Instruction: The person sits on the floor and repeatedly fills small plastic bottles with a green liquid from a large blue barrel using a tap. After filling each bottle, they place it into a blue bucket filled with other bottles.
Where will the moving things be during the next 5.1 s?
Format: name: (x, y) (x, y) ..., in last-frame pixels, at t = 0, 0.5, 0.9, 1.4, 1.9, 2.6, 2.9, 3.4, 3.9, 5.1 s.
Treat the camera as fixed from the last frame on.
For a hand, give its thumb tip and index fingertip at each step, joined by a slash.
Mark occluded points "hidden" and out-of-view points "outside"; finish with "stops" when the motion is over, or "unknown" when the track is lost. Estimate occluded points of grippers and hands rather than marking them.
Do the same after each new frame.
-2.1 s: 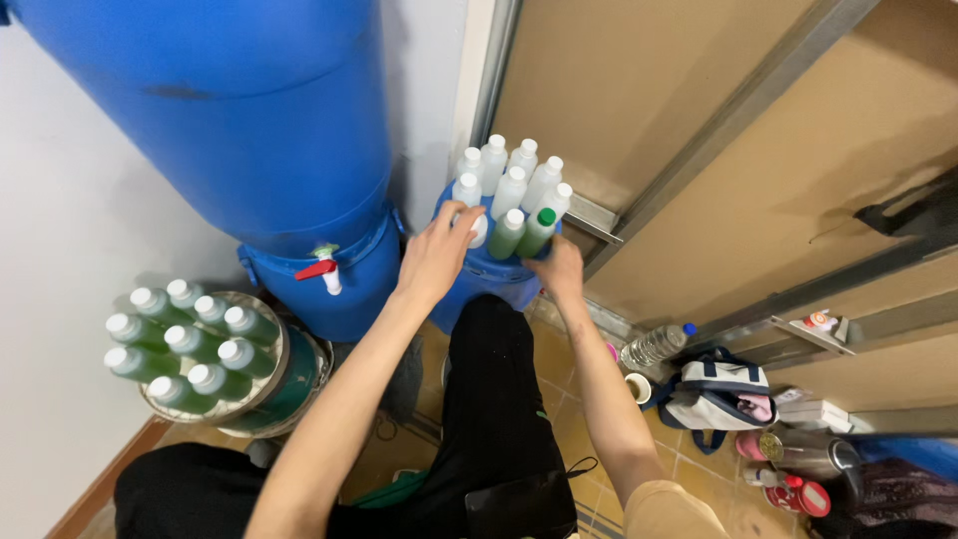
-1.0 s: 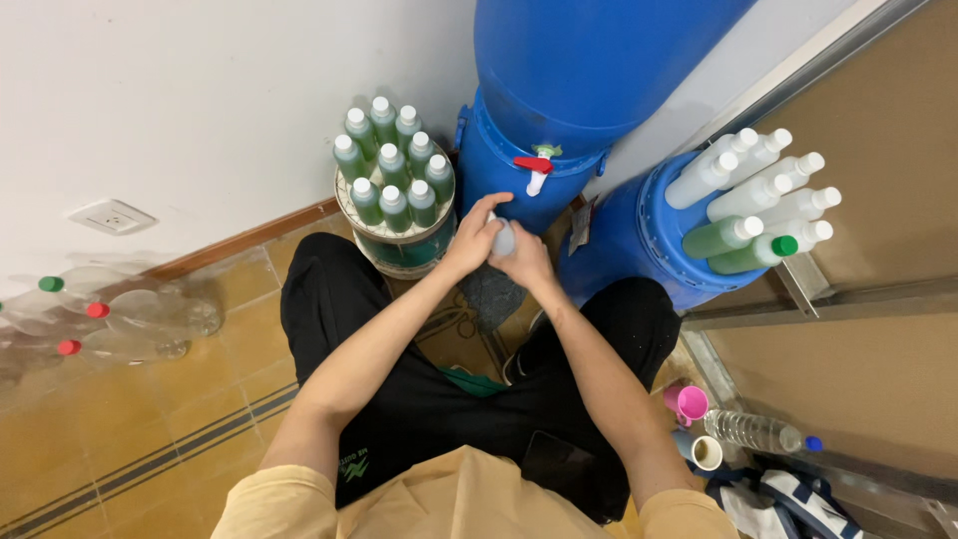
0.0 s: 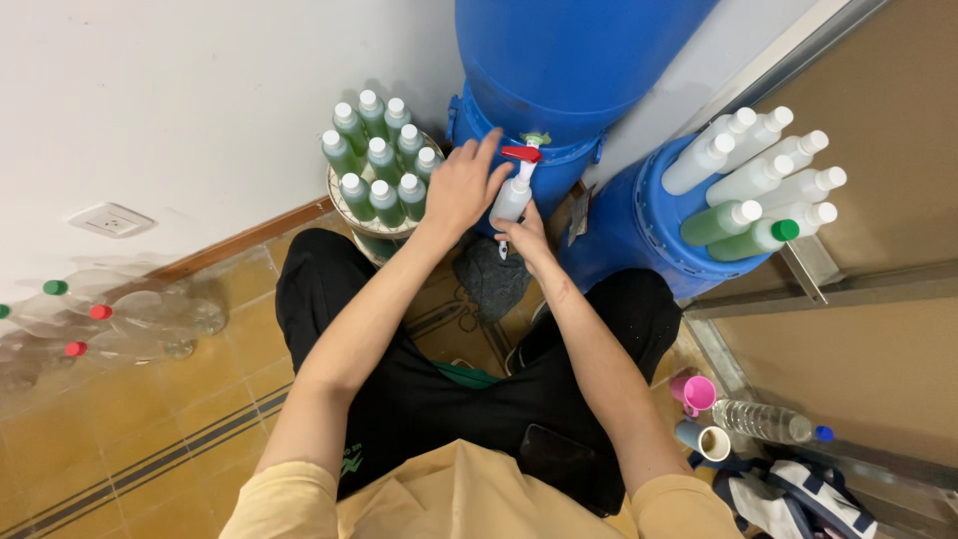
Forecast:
left hand: (511, 163)/(500, 133) (542, 162)/(517, 165) (539, 159)/(507, 177) (484, 204)/(481, 213) (500, 202)/(498, 229) stops
right hand: (490, 215)/(518, 191) (489, 220)/(514, 193) (488, 225)/(508, 191) (487, 234)/(508, 195) (490, 235)/(511, 202) (494, 232)/(509, 208) stops

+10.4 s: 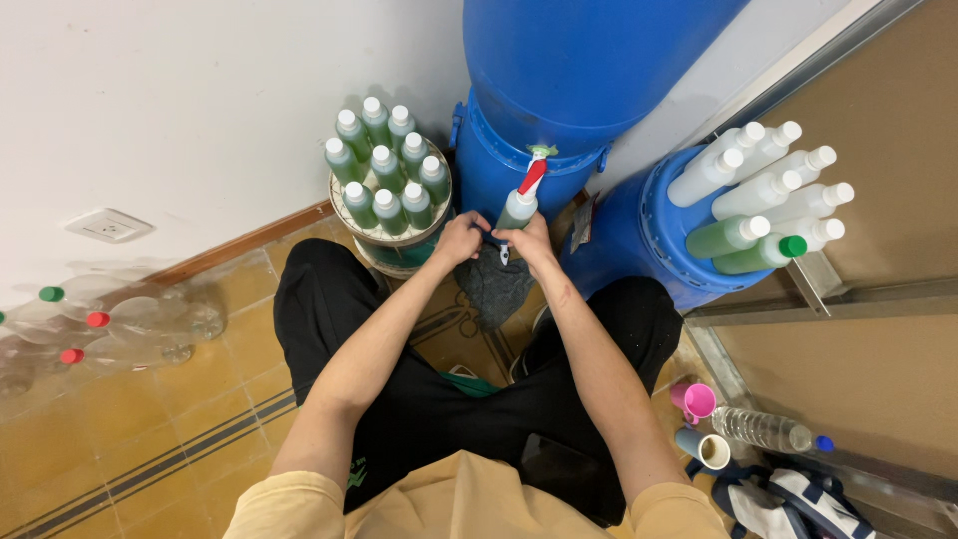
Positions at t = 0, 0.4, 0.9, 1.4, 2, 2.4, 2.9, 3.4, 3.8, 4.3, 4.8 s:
small plastic bottle: (516, 211) (516, 210) (517, 206) (519, 202) (505, 219) (502, 236) (503, 226) (498, 234) (520, 256) (613, 220) (708, 198)
white bottle cap: hidden hidden hidden hidden hidden (501, 223) (508, 208) (501, 213) (537, 228) (626, 199) (726, 180)
white bottle cap: (792, 180) (792, 180) (792, 180) (792, 180) (792, 180) (792, 180) (792, 180) (792, 180) (792, 180) (792, 180) (768, 171)
left hand: (475, 230)/(490, 229) (477, 200)/(490, 198) (527, 181)/(529, 163) (523, 165)/(541, 152) (487, 202)/(507, 193) (518, 230)/(514, 217) (494, 206)/(510, 204) (514, 224)/(495, 193) (533, 234)/(538, 217) (627, 220)/(634, 193) (726, 198)/(728, 168)
right hand: (490, 231)/(506, 215) (490, 229)/(505, 213) (491, 225)/(510, 205) (485, 218)/(511, 196) (476, 240)/(497, 218) (474, 253)/(496, 224) (476, 246)/(490, 227) (473, 255)/(488, 233) (501, 283)/(497, 242) (645, 239)/(670, 214) (757, 180)/(771, 165)

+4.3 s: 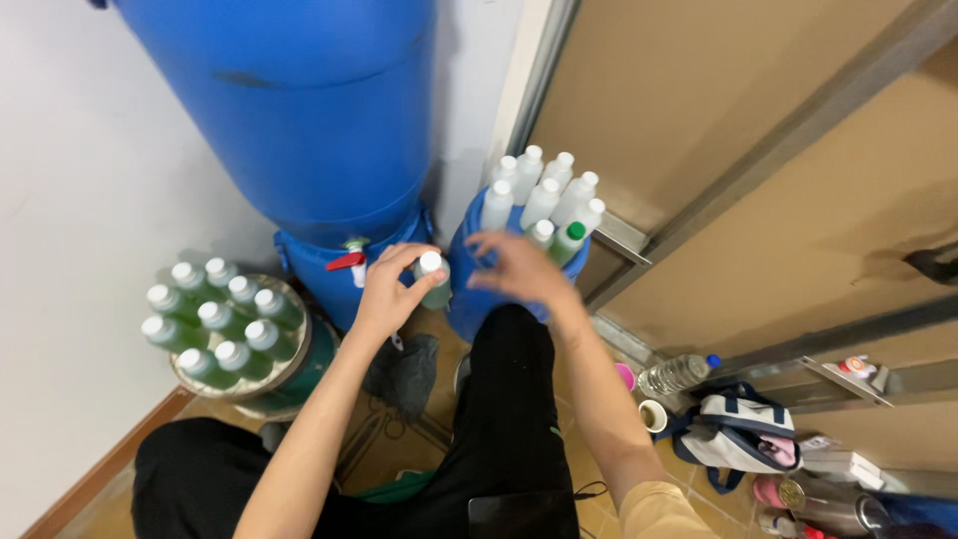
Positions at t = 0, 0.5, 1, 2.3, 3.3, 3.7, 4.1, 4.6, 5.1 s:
small plastic bottle: (434, 281) (507, 229) (509, 239) (462, 261) stops
small plastic bottle: (539, 205) (538, 206) (563, 179) (362, 340) (370, 313) (366, 304) stops
white bottle cap: (430, 262) (508, 211) (515, 223) (467, 244) stops
white bottle cap: (551, 186) (546, 187) (595, 166) (329, 317) hidden hidden hidden hidden hidden
left hand: (447, 276)/(440, 253) (517, 223)/(507, 201) (522, 235)/(513, 212) (336, 312)/(342, 298) (273, 319)/(295, 307) (360, 282)/(333, 263) (374, 264)/(356, 272) (374, 279)/(347, 275) (363, 282)/(346, 267)
right hand: (471, 283)/(480, 255) (543, 197)/(546, 182) (582, 175)/(593, 151) (344, 358)/(347, 348) (351, 339)/(374, 301) (335, 330)/(360, 293) (340, 328)/(356, 298) (348, 328)/(356, 298) (355, 333)/(357, 305)

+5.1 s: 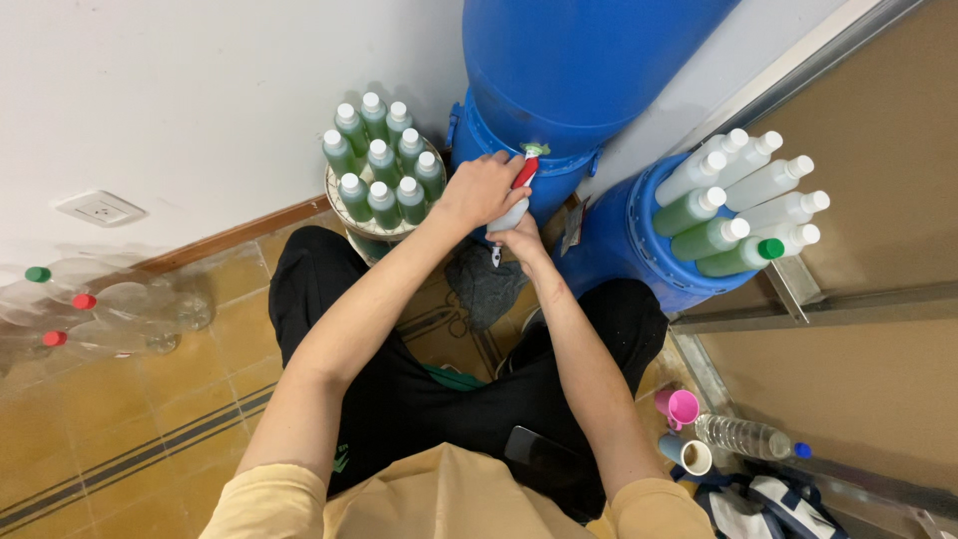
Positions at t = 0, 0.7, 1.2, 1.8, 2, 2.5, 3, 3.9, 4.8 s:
left hand: (526, 191)/(517, 168) (494, 220)/(495, 229) (497, 222)/(498, 233) (498, 221)/(498, 234) (499, 222)/(499, 235) (497, 221)/(497, 236) (497, 221)/(498, 236) (499, 220)/(498, 233) (498, 220)/(495, 228)
right hand: (481, 233)/(495, 208) (482, 248)/(498, 223) (483, 248)/(502, 227) (487, 246)/(502, 227) (488, 248)/(503, 225) (488, 251)/(503, 226) (489, 250)/(504, 224) (488, 251)/(503, 227) (488, 251)/(498, 230)

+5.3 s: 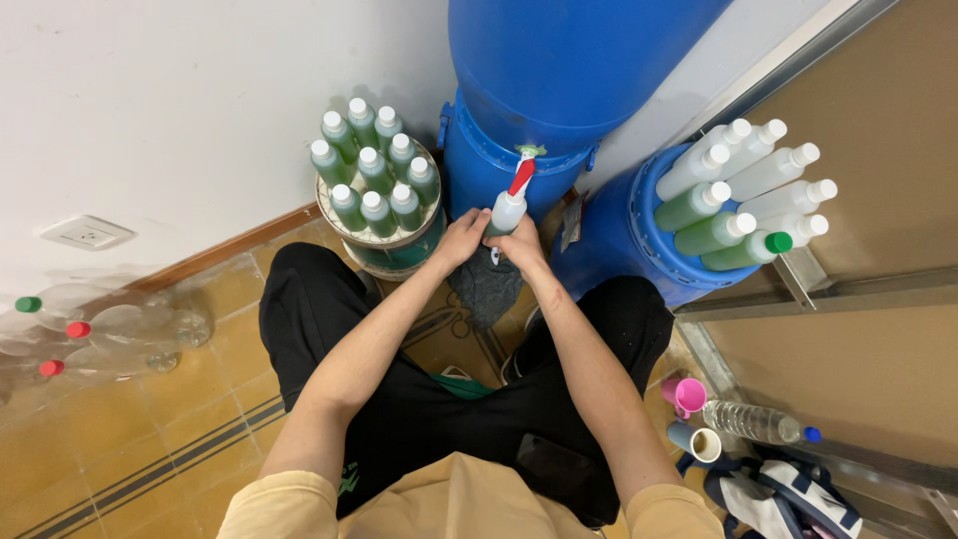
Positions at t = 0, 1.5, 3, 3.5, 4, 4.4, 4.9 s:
left hand: (493, 206)/(492, 216) (492, 208)/(490, 217) (490, 208)/(490, 218) (488, 209)/(488, 215) (501, 217)/(505, 171) (506, 194)/(504, 168) (504, 166)/(512, 157)
right hand: (483, 239)/(495, 217) (481, 238)/(493, 217) (479, 238)/(493, 218) (481, 239)/(494, 219) (477, 235)/(492, 214) (471, 229)/(489, 206) (469, 224)/(495, 198)

